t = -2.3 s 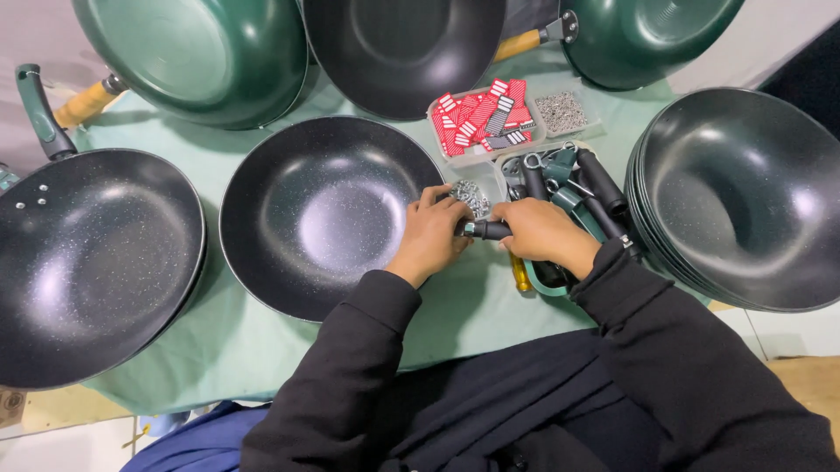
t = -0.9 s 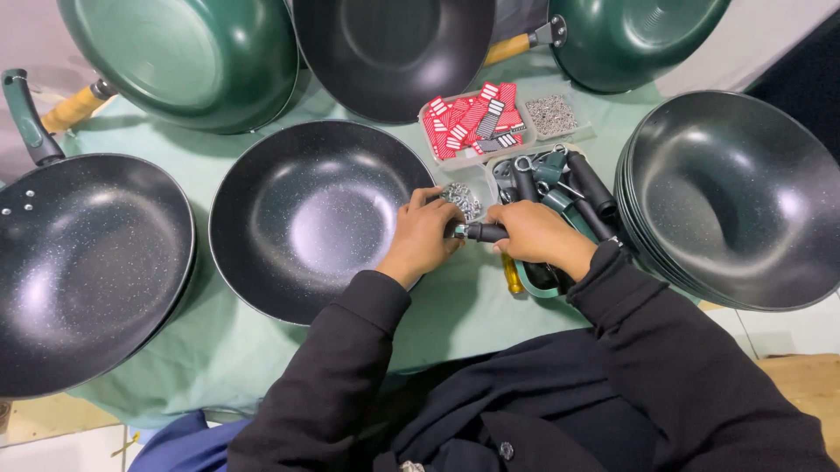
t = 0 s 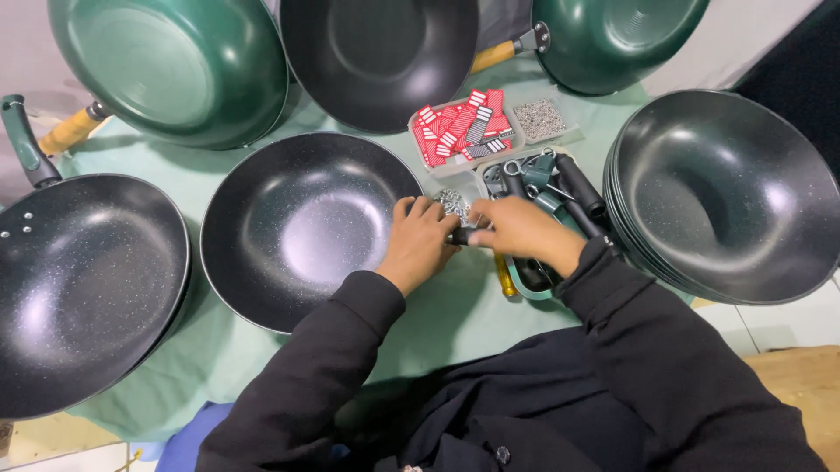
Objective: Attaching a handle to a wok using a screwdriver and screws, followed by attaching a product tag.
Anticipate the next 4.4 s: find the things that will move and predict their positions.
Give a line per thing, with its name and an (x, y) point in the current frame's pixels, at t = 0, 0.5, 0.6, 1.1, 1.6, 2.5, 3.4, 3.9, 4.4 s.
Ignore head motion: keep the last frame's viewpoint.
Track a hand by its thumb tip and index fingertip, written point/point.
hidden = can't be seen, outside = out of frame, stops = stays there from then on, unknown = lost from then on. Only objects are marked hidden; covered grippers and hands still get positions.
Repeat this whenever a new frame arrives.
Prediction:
black speckled wok: (315, 232) (312, 233) (311, 233) (299, 226) stops
black handle grip: (467, 236) (493, 233) (491, 234) (477, 190) (481, 187) (479, 188) (481, 200) (482, 208) (483, 211)
green end cap with eye bolt: hidden hidden hidden hidden (635, 126) (599, 143) (538, 198) (538, 204) (534, 210)
left hand: (454, 250)/(451, 228) (452, 242)/(445, 226) (450, 243)/(446, 225) (438, 216)/(435, 191) (444, 208)/(436, 191) (437, 213)/(438, 190) (439, 218)/(442, 199) (447, 225)/(443, 204) (443, 227)/(443, 207)
right hand: (475, 239)/(475, 222) (525, 207)/(532, 185) (525, 211)/(526, 186) (529, 191)/(516, 175) (665, 110)/(693, 72) (627, 134)/(644, 120) (544, 202)/(545, 181) (538, 219)/(532, 189) (532, 221)/(529, 201)

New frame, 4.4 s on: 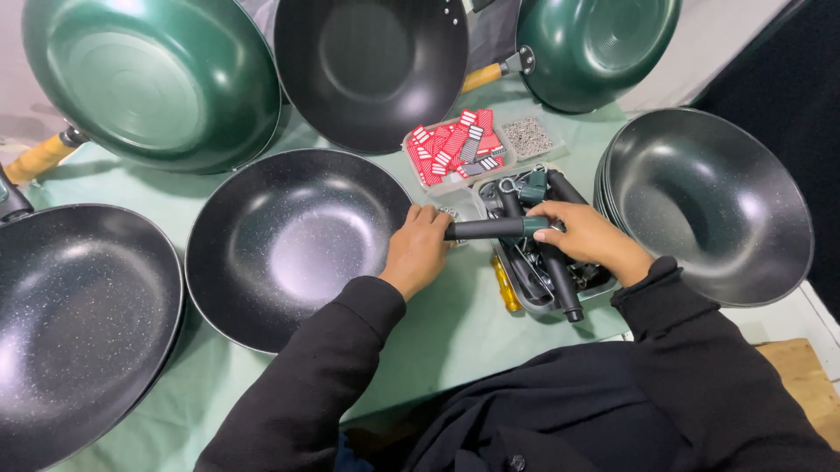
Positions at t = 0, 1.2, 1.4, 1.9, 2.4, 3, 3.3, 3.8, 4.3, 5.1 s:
right hand: (535, 237)/(529, 216) (533, 229)/(532, 210) (534, 239)/(535, 209) (537, 238)/(532, 208) (560, 211)/(547, 212) (563, 205)/(548, 208) (563, 200)/(548, 204) (562, 202)/(547, 207) (558, 205)/(550, 203) (552, 211)/(547, 229)

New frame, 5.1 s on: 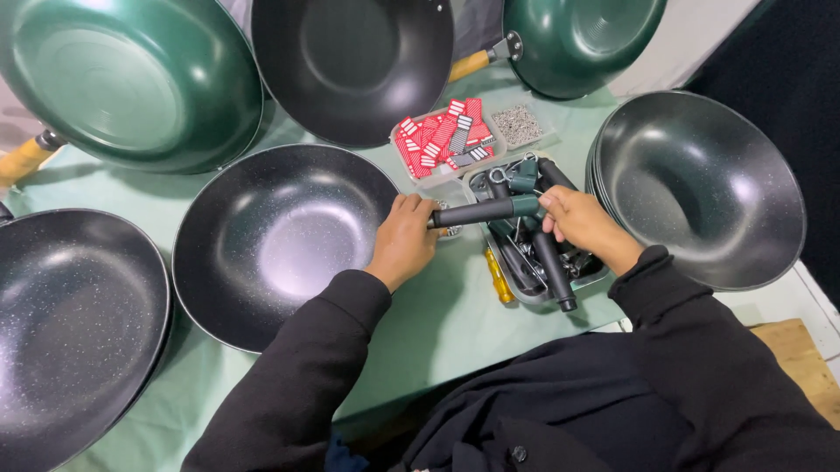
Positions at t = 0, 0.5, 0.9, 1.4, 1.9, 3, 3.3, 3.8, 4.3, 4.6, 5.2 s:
right hand: (544, 199)/(539, 217) (543, 219)/(536, 194) (544, 218)/(533, 194) (546, 220)/(534, 197) (543, 218)/(532, 194) (546, 211)/(541, 203) (548, 222)/(543, 206) (547, 226)/(539, 208) (545, 215)/(538, 206) (540, 213)/(535, 216) (542, 203)/(539, 195)

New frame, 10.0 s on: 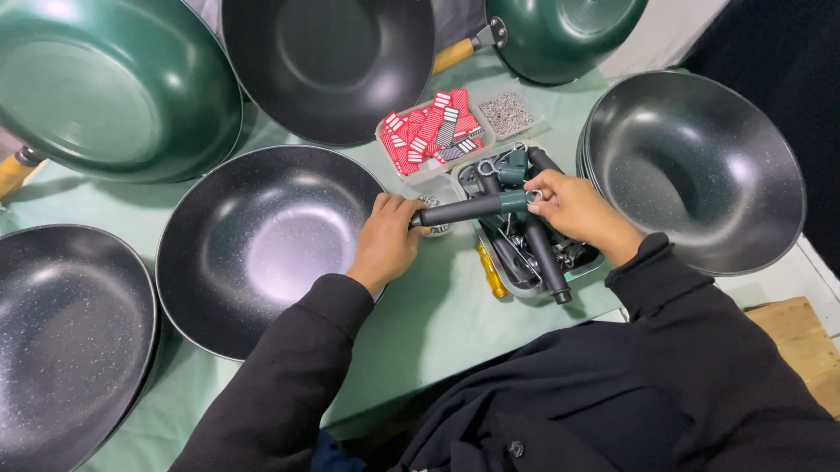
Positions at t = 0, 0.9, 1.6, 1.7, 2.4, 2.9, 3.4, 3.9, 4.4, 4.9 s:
green end cap with eye bolt: (513, 201) (514, 201) (514, 198) (513, 197) (514, 199) (513, 199) (514, 203) (530, 183) stops
left hand: (424, 231)/(422, 212) (423, 230)/(422, 212) (424, 230)/(421, 211) (424, 229)/(421, 211) (426, 229)/(421, 211) (424, 234)/(423, 212) (424, 236)/(423, 211) (423, 195)/(420, 173) (475, 113)/(471, 98) (433, 113)/(434, 103)
right hand: (534, 207)/(533, 191) (535, 213)/(533, 189) (537, 193)/(528, 185) (535, 208)/(531, 181) (532, 188)/(524, 188) (530, 187)/(526, 189) (533, 187)/(528, 193) (526, 121)/(520, 121) (516, 91)/(514, 97) (511, 103)/(505, 110)

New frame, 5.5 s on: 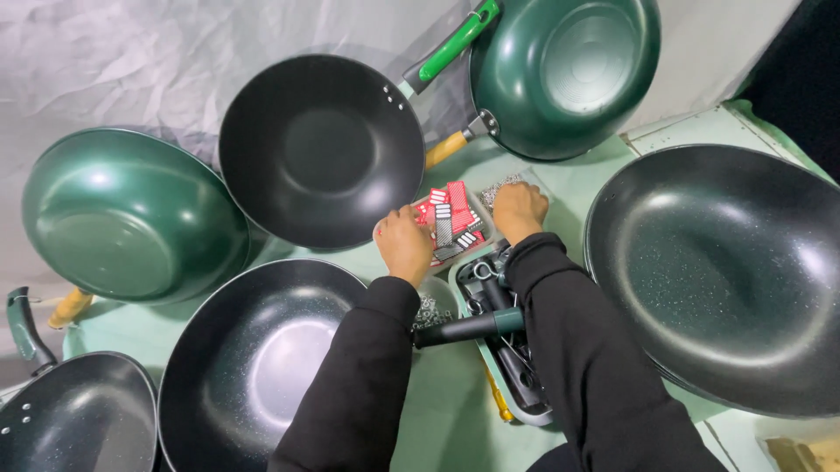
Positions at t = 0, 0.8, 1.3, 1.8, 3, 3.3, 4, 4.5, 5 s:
red patterned product tag: hidden (432, 268) (398, 318) (385, 327) (340, 440) outside outside outside (382, 471)
small metal ball chain: hidden (493, 163) (478, 168) (510, 190) (389, 354) (371, 406) (371, 421) (381, 413) (375, 401)
left hand: (426, 230)/(415, 219) (427, 239)/(423, 236) (399, 299)/(401, 289) (386, 308)/(390, 300) (328, 425)/(328, 393) (340, 450)/(358, 435) (380, 453)/(388, 446) (387, 445)/(399, 439) (375, 429)/(388, 422)
right hand: (510, 199)/(511, 203) (502, 154)/(503, 154) (491, 145)/(496, 142) (512, 174)/(510, 164) (384, 345)/(372, 318) (367, 393)/(352, 352) (366, 404)/(356, 354) (377, 391)/(380, 326) (371, 385)/(368, 364)

